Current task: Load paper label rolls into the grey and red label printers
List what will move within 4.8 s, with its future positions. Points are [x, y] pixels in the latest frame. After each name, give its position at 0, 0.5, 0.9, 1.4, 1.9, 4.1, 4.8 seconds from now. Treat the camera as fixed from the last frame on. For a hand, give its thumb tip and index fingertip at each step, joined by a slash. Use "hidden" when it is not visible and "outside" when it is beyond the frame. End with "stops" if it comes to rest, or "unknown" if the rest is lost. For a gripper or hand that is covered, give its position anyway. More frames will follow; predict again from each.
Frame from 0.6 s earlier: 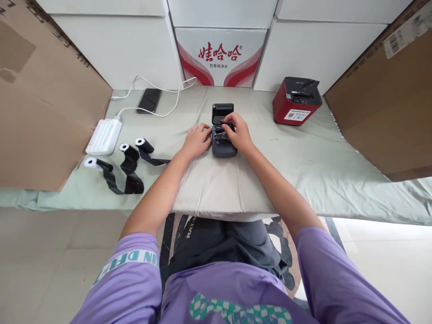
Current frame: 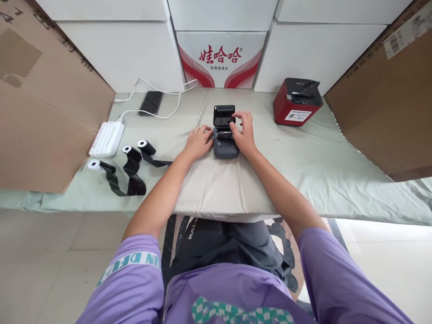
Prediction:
grey label printer: [225, 144] [226, 142] [226, 142] [226, 143] [228, 142] [301, 151] [301, 151]
red label printer: [298, 102] [298, 102] [298, 102] [298, 102] [298, 102] [222, 128] [222, 130]
left hand: [212, 140]/[216, 133] [210, 127]/[215, 119] [217, 134]/[218, 123] [218, 135]/[218, 122] [223, 163]/[220, 124] [206, 130]/[207, 117] [206, 130]/[204, 109]
right hand: [229, 121]/[228, 117] [231, 123]/[229, 121] [230, 131]/[228, 124] [230, 134]/[226, 124] [235, 122]/[229, 118] [221, 148]/[236, 120] [223, 149]/[237, 123]

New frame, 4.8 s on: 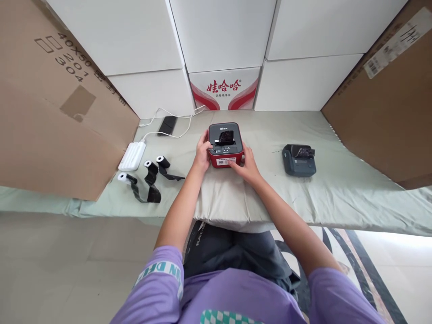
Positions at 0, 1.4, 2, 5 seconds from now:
black label roll with white core: [163, 162] [163, 162] [163, 162] [229, 125]
black label roll with white core: hidden [225, 142] [224, 137] [182, 156]
left hand: [212, 146]/[210, 129] [208, 142]/[209, 137] [210, 144]/[210, 136] [207, 139]/[211, 136]
right hand: [227, 162]/[238, 139] [239, 153]/[243, 141] [227, 143]/[224, 141] [223, 131]/[221, 120]

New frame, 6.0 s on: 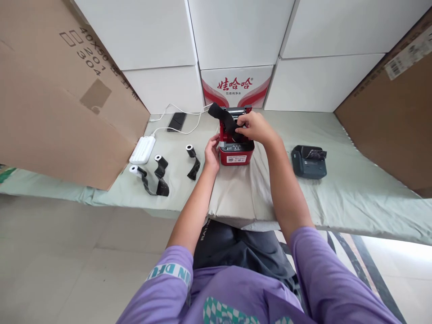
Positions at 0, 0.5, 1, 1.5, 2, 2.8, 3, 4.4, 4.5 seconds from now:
red label printer: [236, 147] [236, 146] [236, 146] [236, 147] [236, 145] [236, 145] [236, 143] [246, 142] [262, 129]
black label roll with white core: [238, 129] [237, 129] [236, 140] [238, 145] [240, 146] hidden hidden hidden hidden
left hand: [215, 141]/[219, 135] [215, 140]/[219, 135] [215, 140]/[219, 135] [234, 145]/[234, 142] [236, 145]/[235, 146] [224, 138]/[227, 140] [221, 136]/[222, 132] [235, 143]/[229, 127] [258, 125]/[248, 111]
right hand: [234, 131]/[240, 131] [234, 131]/[239, 131] [235, 138]/[234, 137] [232, 129]/[234, 129] [239, 108]/[242, 100] [240, 129]/[241, 116] [239, 129]/[242, 119] [252, 155]/[254, 133] [266, 146]/[269, 125]

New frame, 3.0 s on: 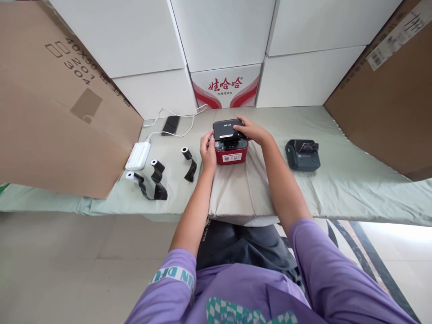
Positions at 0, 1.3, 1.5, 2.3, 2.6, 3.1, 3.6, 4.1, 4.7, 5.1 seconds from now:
grey label printer: [302, 156] [302, 156] [302, 156] [302, 156] [305, 155] [246, 142] [235, 148] stops
red label printer: [230, 142] [240, 140] [254, 127] [296, 115] stops
left hand: [215, 136]/[215, 132] [229, 143]/[222, 127] [250, 123]/[240, 110] unknown
right hand: [232, 128]/[234, 118] [246, 153]/[247, 131] [259, 142]/[261, 122] [308, 123]/[311, 115] [328, 143]/[309, 145] [256, 128]/[247, 127] [242, 136]/[238, 134] [244, 135]/[242, 135] [246, 135]/[240, 137] [249, 135]/[239, 140]

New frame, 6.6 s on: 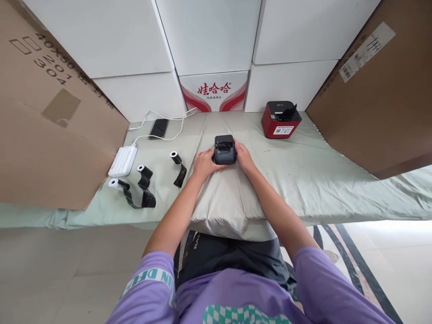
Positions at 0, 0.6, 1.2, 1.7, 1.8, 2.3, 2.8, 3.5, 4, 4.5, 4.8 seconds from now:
thin black label roll: hidden [226, 144] [225, 128] [153, 154] [154, 160] [159, 163] [164, 165] stops
black label roll with white core: [144, 171] [144, 171] [144, 171] [144, 171] [144, 171] [142, 173] [185, 147] [226, 136] [225, 137] [225, 138] [225, 145]
right hand: [235, 138]/[230, 139] [232, 138]/[230, 139] [224, 132]/[225, 125] [155, 159]/[152, 156] [158, 164]/[156, 162] [145, 172]/[139, 170] [180, 145]/[178, 142] [226, 140]/[227, 140] [226, 140]/[225, 139] [230, 139]/[229, 141] [241, 128]/[231, 143]

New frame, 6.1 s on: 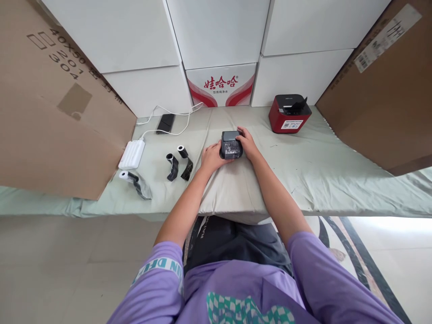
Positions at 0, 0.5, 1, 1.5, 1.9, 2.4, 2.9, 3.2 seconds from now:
grey label printer: [232, 145] [231, 145] [232, 145] [231, 145] [230, 145] [232, 144] [243, 144] [284, 147]
left hand: [232, 160]/[223, 139] [232, 160]/[227, 136] [231, 160]/[228, 136] [231, 160]/[223, 137] [230, 160]/[222, 139] [235, 157]/[225, 145] [245, 160]/[235, 138] [286, 163]/[270, 141]
right hand: [235, 137]/[234, 127] [236, 139]/[235, 127] [236, 138]/[236, 127] [243, 139]/[238, 134] [241, 151]/[234, 134] [243, 143]/[236, 134] [254, 139]/[249, 130] [293, 140]/[288, 135]

